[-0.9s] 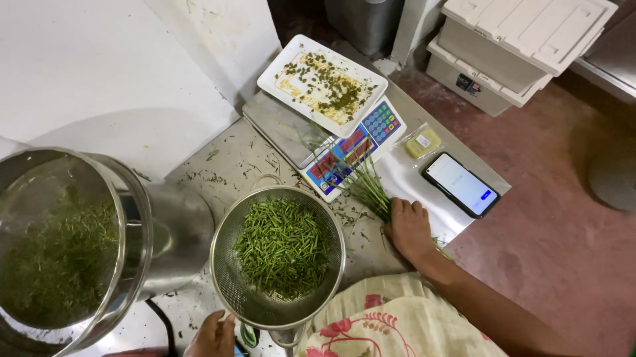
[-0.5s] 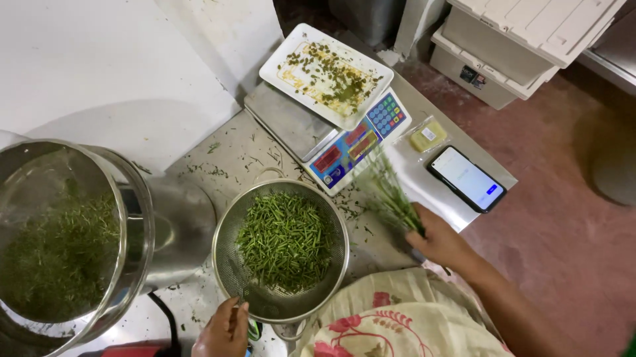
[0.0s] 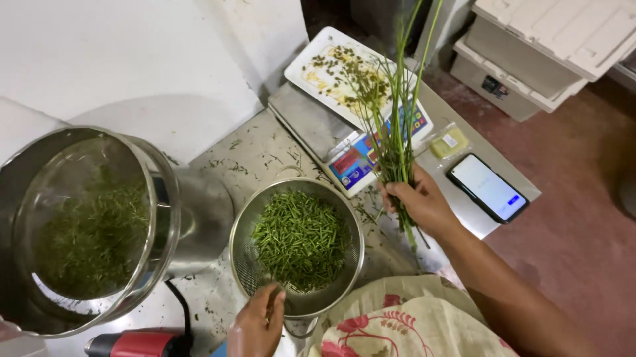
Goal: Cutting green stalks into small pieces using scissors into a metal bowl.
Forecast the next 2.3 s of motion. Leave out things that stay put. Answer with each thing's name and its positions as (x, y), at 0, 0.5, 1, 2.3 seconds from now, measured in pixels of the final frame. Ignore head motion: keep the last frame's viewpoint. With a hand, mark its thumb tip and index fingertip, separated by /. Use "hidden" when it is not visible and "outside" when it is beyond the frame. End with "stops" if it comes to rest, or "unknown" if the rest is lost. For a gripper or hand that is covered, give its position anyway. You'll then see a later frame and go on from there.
bunch of long green stalks: (397, 154) (421, 192) (435, 172) (426, 173)
left hand: (282, 297)/(277, 284) (314, 299)/(310, 287) (426, 283)/(420, 282) (402, 237)/(393, 228)
right hand: (388, 184)/(383, 182) (401, 233)/(403, 221) (409, 206)/(419, 193) (412, 217)/(415, 190)

